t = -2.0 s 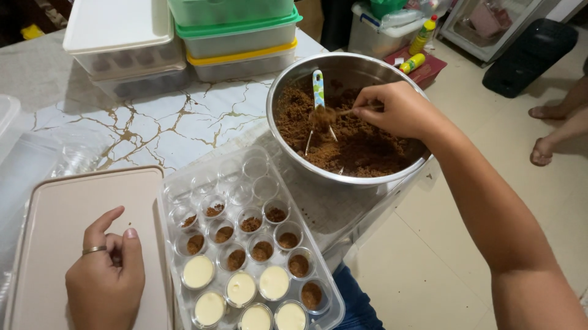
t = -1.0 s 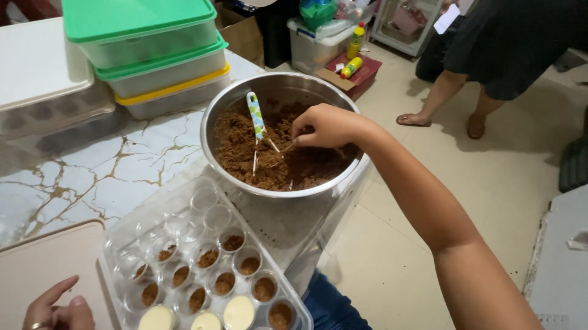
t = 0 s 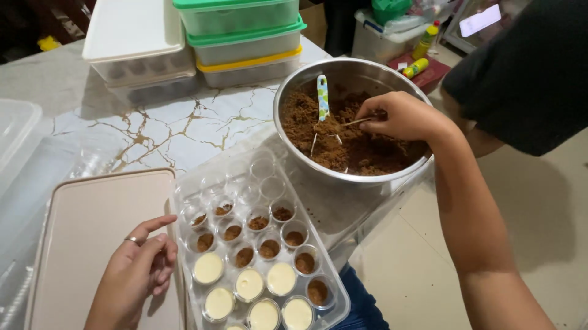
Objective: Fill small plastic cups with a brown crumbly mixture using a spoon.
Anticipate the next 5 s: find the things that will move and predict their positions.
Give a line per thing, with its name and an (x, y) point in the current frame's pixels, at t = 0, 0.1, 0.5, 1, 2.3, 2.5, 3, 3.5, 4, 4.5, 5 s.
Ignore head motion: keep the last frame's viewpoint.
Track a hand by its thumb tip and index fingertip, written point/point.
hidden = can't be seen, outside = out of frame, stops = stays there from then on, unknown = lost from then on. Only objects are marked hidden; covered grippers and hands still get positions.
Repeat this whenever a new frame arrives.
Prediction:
small metal spoon: (351, 123) (352, 122) (355, 138) (352, 130) (318, 142) (287, 170) (263, 187) (253, 208) (347, 116) (346, 126) (359, 121)
left hand: (161, 236)/(174, 220) (163, 234)/(176, 220) (160, 232)/(180, 220) (157, 235)/(175, 221) (182, 250)/(162, 218) (179, 262)/(158, 227) (178, 242)/(155, 229) (158, 233)/(143, 216) (152, 232)/(139, 216) (147, 230)/(137, 217) (155, 229)/(137, 214)
right hand: (364, 129)/(359, 120) (363, 128)/(359, 121) (365, 136)/(360, 130) (366, 131)/(366, 129) (333, 140)/(339, 136) (298, 167)/(310, 158) (273, 183)/(284, 176) (280, 216)/(271, 211) (359, 124)/(374, 120) (356, 129)/(354, 119) (373, 118)/(370, 115)

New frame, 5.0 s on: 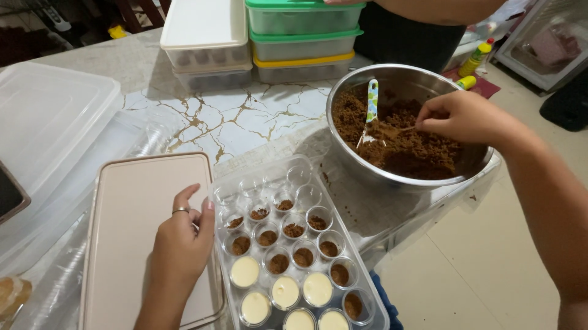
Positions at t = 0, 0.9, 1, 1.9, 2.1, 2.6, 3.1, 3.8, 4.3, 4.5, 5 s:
small metal spoon: (407, 129) (387, 167) (374, 180) (333, 197) (327, 201) (390, 164) (408, 142) (406, 144) (404, 157) (361, 178) (257, 182)
left hand: (210, 204)/(195, 190) (214, 207)/(203, 192) (214, 207)/(203, 191) (217, 212)/(209, 195) (216, 212)/(208, 195) (215, 212)/(209, 197) (211, 211)/(207, 194) (209, 212)/(206, 197) (214, 218)/(202, 201) (214, 220)/(202, 203) (195, 211)/(179, 187)
right hand: (423, 128)/(419, 125) (402, 176)/(406, 178) (391, 186)/(392, 185) (353, 211)/(357, 209) (352, 215)/(344, 206) (396, 173)/(403, 172) (418, 143)/(420, 135) (419, 145)/(417, 145) (414, 158)/(418, 160) (373, 178)/(382, 176) (260, 186)/(266, 179)

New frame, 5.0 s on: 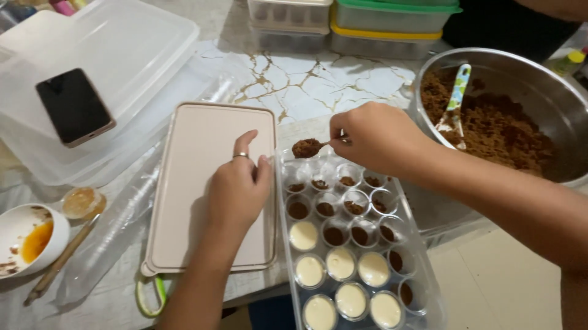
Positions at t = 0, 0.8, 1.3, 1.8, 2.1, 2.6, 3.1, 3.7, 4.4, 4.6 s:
small metal spoon: (329, 142) (392, 110) (493, 155) (489, 141) (494, 136) (398, 153) (328, 144) (425, 119) (516, 147) (519, 142)
left hand: (265, 159)/(252, 134) (266, 161)/(262, 143) (267, 165)/(262, 147) (267, 163)/(262, 146) (268, 163)/(262, 148) (265, 163)/(263, 146) (267, 164)/(267, 146) (268, 164)/(268, 148) (267, 164)/(263, 151) (266, 165)/(262, 153)
right hand: (333, 146)/(338, 141) (400, 122)/(412, 121) (504, 157)/(500, 146) (503, 142)/(500, 139) (511, 140)/(509, 136) (416, 156)/(418, 150) (344, 151)/(343, 147) (438, 129)/(441, 114) (544, 149)/(541, 143) (547, 141)/(542, 141)

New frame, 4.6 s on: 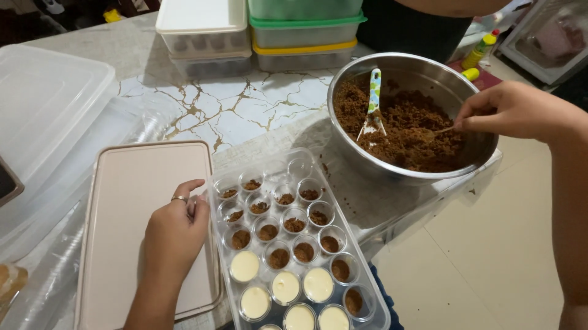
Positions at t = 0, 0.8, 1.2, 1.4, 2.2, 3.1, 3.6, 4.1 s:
small metal spoon: (443, 131) (306, 154) (284, 159) (293, 154) (295, 159) (305, 160) (442, 131) (424, 125)
right hand: (464, 127)/(461, 127) (313, 158)/(316, 148) (306, 171)/(296, 165) (317, 164)/(312, 159) (311, 166)/(316, 167) (323, 167)/(332, 168) (451, 129)/(456, 122) (437, 124)/(436, 122)

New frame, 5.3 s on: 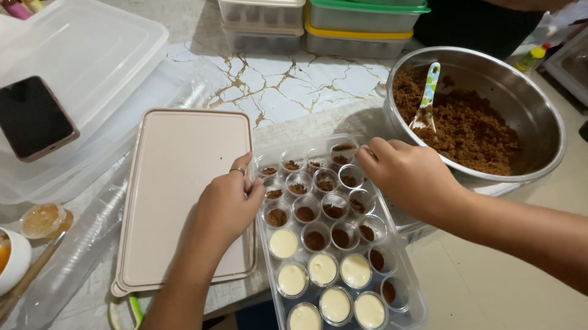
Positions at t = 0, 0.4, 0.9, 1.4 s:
small metal spoon: (358, 148) (418, 113) (520, 135) (484, 141)
right hand: (383, 166)/(369, 152) (444, 131)/(452, 132) (533, 137)/(538, 132) (503, 142)/(518, 133)

